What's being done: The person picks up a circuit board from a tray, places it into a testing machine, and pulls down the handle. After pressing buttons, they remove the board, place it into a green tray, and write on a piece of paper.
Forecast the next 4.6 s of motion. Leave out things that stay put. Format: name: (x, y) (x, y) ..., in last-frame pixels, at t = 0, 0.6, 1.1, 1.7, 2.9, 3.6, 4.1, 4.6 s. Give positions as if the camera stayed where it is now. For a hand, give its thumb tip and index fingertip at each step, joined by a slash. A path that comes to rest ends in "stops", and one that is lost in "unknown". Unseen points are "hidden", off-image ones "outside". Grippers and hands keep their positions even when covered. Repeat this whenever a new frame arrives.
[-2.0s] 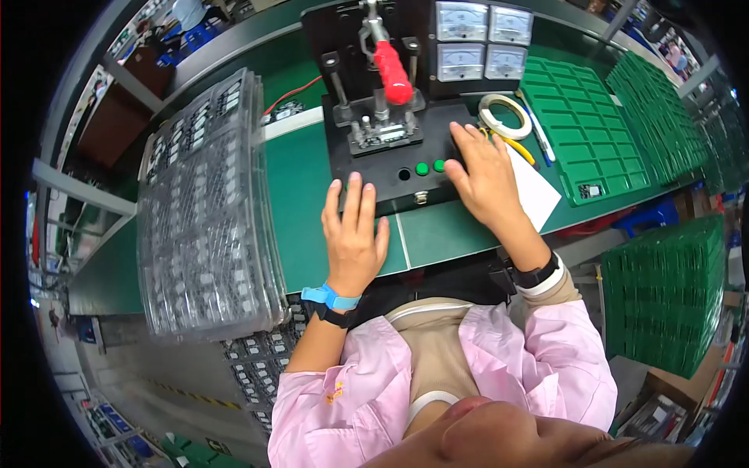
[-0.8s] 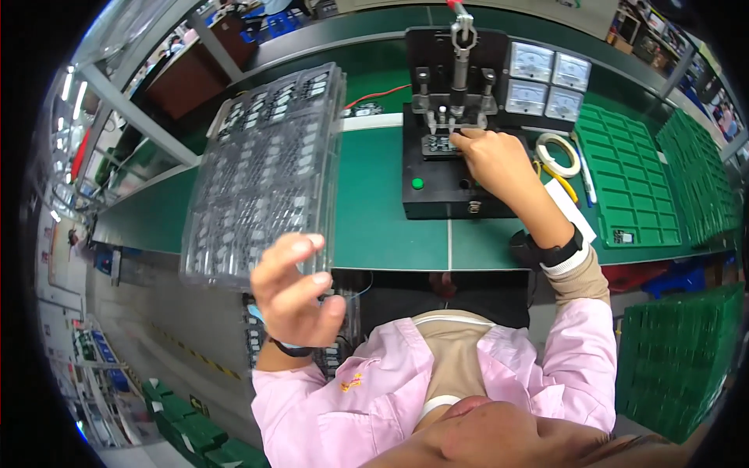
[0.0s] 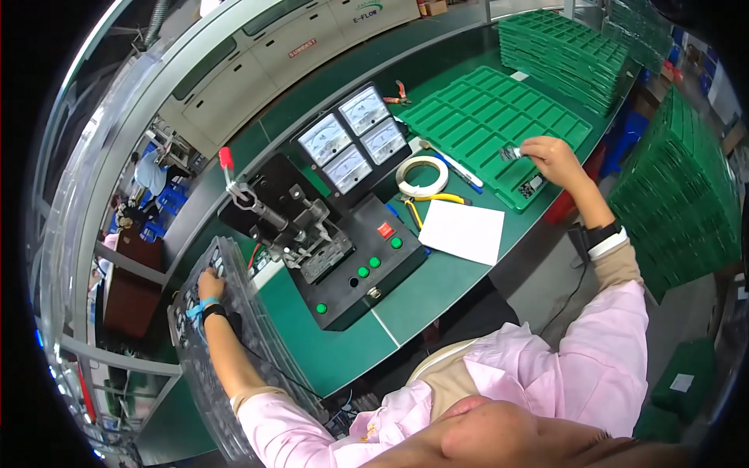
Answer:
small circuit board: (510, 153) (505, 172) stops
small circuit board: (215, 271) (276, 278) (365, 329) (356, 337) (313, 264) (313, 267) (312, 266) (320, 260)
left hand: (222, 277)/(217, 275) (271, 308)/(258, 283) (331, 366)/(304, 341) (392, 418)/(389, 410) (361, 326)/(334, 307) stops
right hand: (531, 155)/(523, 147) (377, 280)/(340, 278) (355, 262)/(327, 260) (386, 333)/(367, 325) (334, 251)/(318, 246) (337, 274)/(316, 250) (341, 283)/(315, 253) (213, 177)/(231, 134)

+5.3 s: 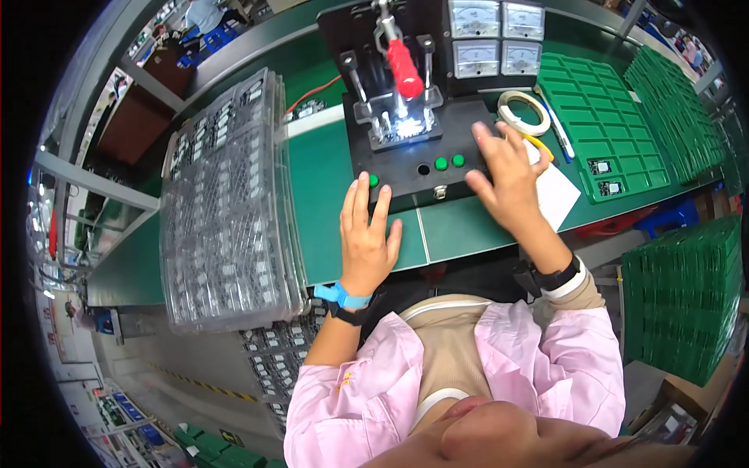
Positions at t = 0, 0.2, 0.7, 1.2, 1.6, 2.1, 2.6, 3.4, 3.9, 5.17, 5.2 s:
red clamp handle: (404, 68) (404, 68) (404, 68) (404, 68) outside outside stops
small circuit board: (404, 129) (404, 129) (404, 129) (404, 129) (404, 129) (392, 128) (382, 133) (600, 143) (595, 149) stops
small circuit board: hidden hidden hidden hidden hidden hidden hidden (231, 80) (436, 241) (404, 130) (404, 130)
left hand: (392, 222)/(387, 188) (389, 219)/(386, 183) (395, 222)/(383, 188) (399, 226)/(388, 191) (395, 316)/(368, 310) (223, 62)/(218, 63) (249, 101)/(253, 92) (231, 89)/(226, 70) (439, 247)/(433, 201) (413, 234)/(401, 193) (412, 233)/(400, 192)
right hand: (467, 176)/(474, 135) (430, 204)/(434, 166) (450, 153)/(450, 120) (396, 154)/(368, 118) (369, 49)/(343, 23) (417, 143)/(414, 136) (412, 137)/(413, 134) (614, 151)/(604, 138) (470, 237)/(449, 221) (430, 140)/(422, 113) (432, 135)/(424, 103)

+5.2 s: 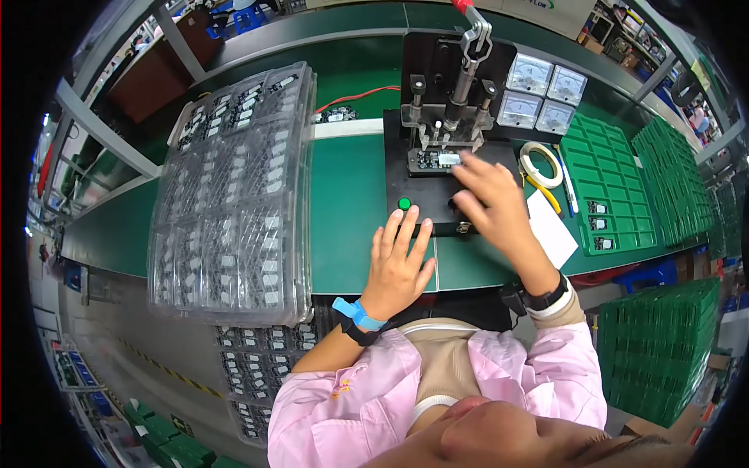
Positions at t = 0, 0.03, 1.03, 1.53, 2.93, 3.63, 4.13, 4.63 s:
small circuit board: (441, 160) (441, 160) (441, 160) (441, 160) (426, 157) (580, 174) (594, 183) (606, 191)
small circuit board: hidden hidden hidden hidden hidden (272, 87) (251, 58) (448, 179)
left hand: (426, 260)/(426, 220) (424, 259)/(425, 219) (419, 254)/(421, 215) (419, 243)/(415, 205) (238, 14)/(229, 15) (266, 92)/(263, 88) (242, 90)/(233, 89) (433, 283)/(432, 249)
right hand: (466, 176)/(465, 150) (471, 173)/(473, 142) (488, 207)/(499, 178) (482, 212)/(496, 176) (459, 167)/(446, 157) (591, 195)/(587, 179) (601, 184)/(600, 167) (462, 202)/(450, 180)

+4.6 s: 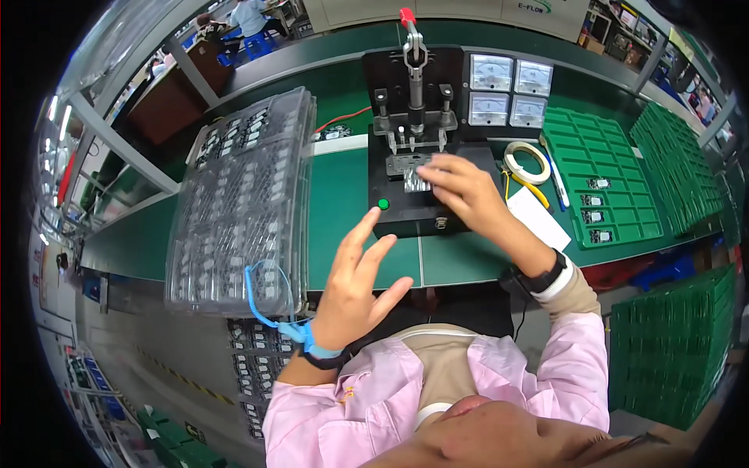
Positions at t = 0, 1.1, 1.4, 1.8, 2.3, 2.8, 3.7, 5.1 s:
small circuit board: (417, 180) (411, 162) (411, 162) (411, 162) (411, 162) (404, 163) (394, 166) (623, 216)
right hand: (432, 200)/(415, 180) (404, 32)/(392, 17) (441, 156)/(430, 123) (460, 211)/(470, 182) (460, 209)/(469, 172) (401, 178)/(398, 143) (430, 168)/(414, 159) (619, 220)/(620, 215)

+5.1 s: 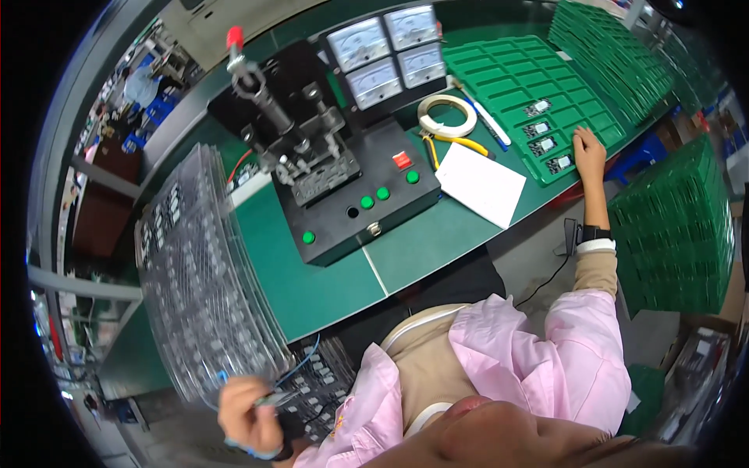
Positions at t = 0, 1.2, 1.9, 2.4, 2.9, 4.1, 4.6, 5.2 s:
small circuit board: (578, 132) (587, 151) stops
small circuit board: (275, 399) (313, 190) (324, 182) (324, 182) (324, 182) (324, 182) (324, 182) (314, 181)
left hand: (264, 400)/(260, 388) (347, 278)/(315, 251) (360, 277)/(334, 246) (356, 275)/(329, 242) (351, 269)/(326, 239) (322, 270)/(308, 231) (341, 268)/(305, 242) (343, 271)/(312, 243)
right hand: (575, 136)/(573, 130) (342, 188)/(316, 183) (274, 114)/(280, 64) (395, 206)/(391, 163) (390, 219)/(387, 178) (323, 193)/(304, 164) (245, 95)/(220, 55) (357, 177)/(336, 171)

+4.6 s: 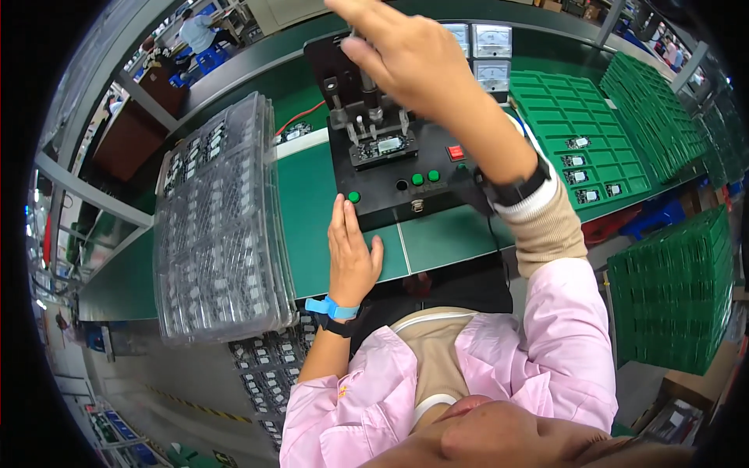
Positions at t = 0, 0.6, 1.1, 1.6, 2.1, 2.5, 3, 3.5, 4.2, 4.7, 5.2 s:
small circuit board: (578, 143) (578, 143) (578, 143) (565, 145) stops
small circuit board: (383, 146) (372, 148) (613, 167) (611, 169) stops
white sheet of paper: (518, 194) (518, 194) (518, 194) (518, 194) (518, 194) (506, 189) (532, 207) (440, 238) (506, 229) (524, 221) (524, 221)
left hand: (370, 238)/(347, 201) (371, 241)/(353, 203) (371, 240)/(354, 201) (371, 239)/(355, 202) (492, 399)/(530, 386) (444, 427)/(474, 392) (427, 417)/(450, 415) (412, 258)/(394, 219) (426, 256)/(426, 226) (425, 259)/(431, 241) (428, 260)/(433, 242)
right hand: (349, 48)/(339, 7) (409, 157)/(392, 146) (622, 164)/(618, 156) (584, 151)/(581, 137) (509, 153)/(505, 142) (510, 199)/(512, 179) (562, 192)/(549, 179) (473, 247)/(472, 212) (536, 224)/(544, 196) (551, 182)/(555, 166) (541, 160)/(546, 157)

